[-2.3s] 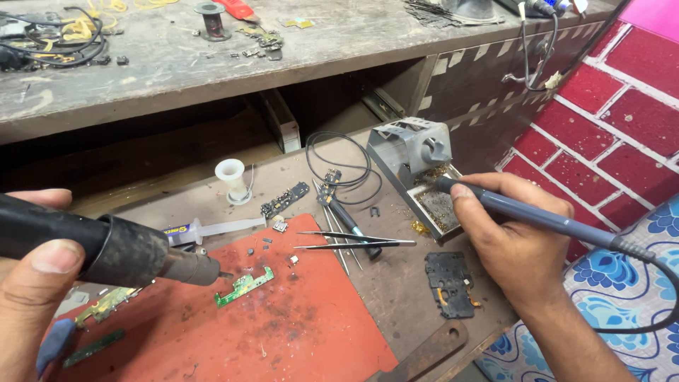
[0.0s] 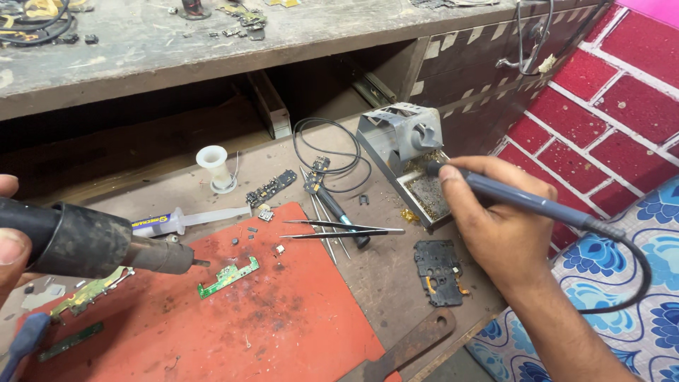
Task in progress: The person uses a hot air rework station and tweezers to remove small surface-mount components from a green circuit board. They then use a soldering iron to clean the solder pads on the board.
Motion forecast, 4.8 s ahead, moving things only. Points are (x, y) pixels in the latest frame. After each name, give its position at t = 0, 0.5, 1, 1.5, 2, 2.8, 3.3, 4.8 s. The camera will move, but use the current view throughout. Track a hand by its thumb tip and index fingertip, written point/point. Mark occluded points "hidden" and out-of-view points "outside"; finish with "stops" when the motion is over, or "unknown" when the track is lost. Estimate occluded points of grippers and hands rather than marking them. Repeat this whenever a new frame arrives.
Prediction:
black hot air gun: hidden (58, 232) (98, 182) (109, 179) (186, 105) (239, 128) (222, 128) (185, 115)
blue soldering iron: (507, 194) (502, 191) (498, 192) (497, 192) (494, 192) (498, 194) (492, 194) (502, 197)

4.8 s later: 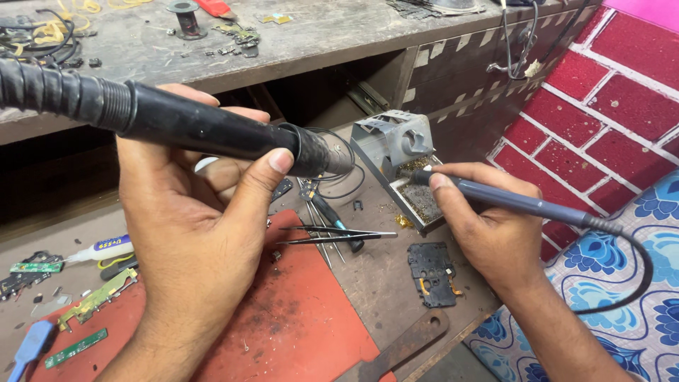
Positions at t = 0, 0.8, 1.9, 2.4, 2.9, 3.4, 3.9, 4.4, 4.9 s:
black hot air gun: (202, 127) (122, 92) outside outside outside outside outside outside outside
blue soldering iron: (496, 197) (588, 192) (390, 266) (371, 271) stops
left hand: (280, 153)/(208, 97) (205, 127)/(97, 58) (85, 274)/outside (69, 288)/outside (71, 293)/outside (78, 291)/outside (74, 293)/outside (66, 292)/outside (65, 291)/outside
right hand: (439, 179)/(436, 168) (535, 173)/(521, 179) (324, 277)/(317, 258) (304, 285)/(301, 264) (302, 291)/(296, 274) (299, 289)/(293, 271) (300, 291)/(294, 275) (303, 287)/(298, 270) (300, 290)/(294, 275)

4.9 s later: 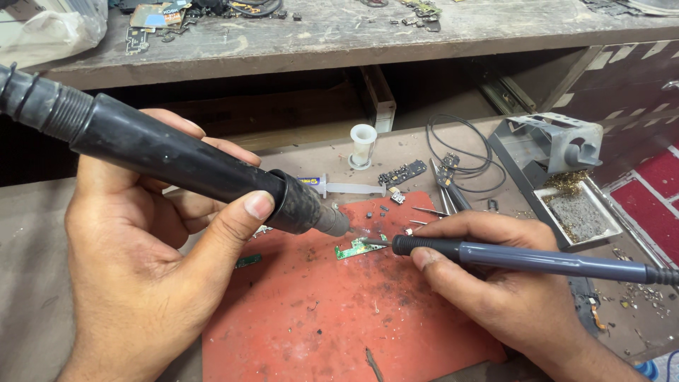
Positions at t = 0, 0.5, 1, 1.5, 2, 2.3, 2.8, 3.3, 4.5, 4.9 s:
black hot air gun: (179, 157) (175, 156) (174, 155) (177, 158) (175, 160) (176, 160) (175, 160) (167, 155) stops

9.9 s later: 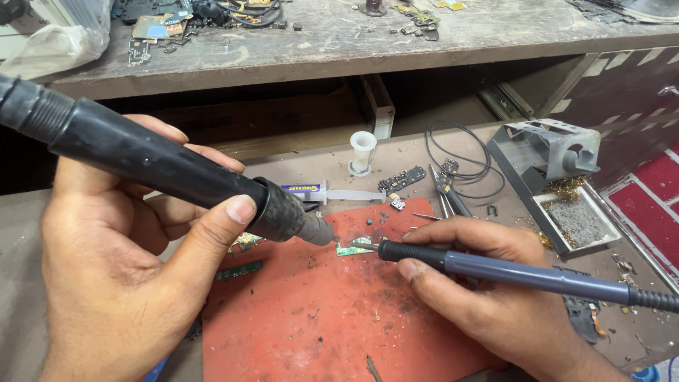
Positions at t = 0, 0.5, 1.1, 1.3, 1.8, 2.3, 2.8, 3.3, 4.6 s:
blue soldering iron: (490, 270) (480, 268) stops

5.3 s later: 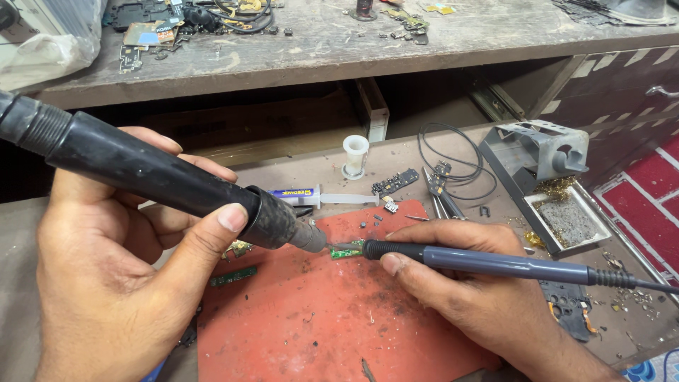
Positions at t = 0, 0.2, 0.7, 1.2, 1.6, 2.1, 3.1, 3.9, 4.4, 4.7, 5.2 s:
blue soldering iron: (465, 260) (465, 261) (471, 263) (479, 266) (475, 265) (489, 222) (460, 212) stops
right hand: (394, 265)/(391, 247) (392, 265)/(390, 247) (397, 267)/(397, 249) (400, 274)/(396, 257) (398, 269)/(395, 250) (412, 237)/(401, 212) (390, 241)/(387, 228) stops

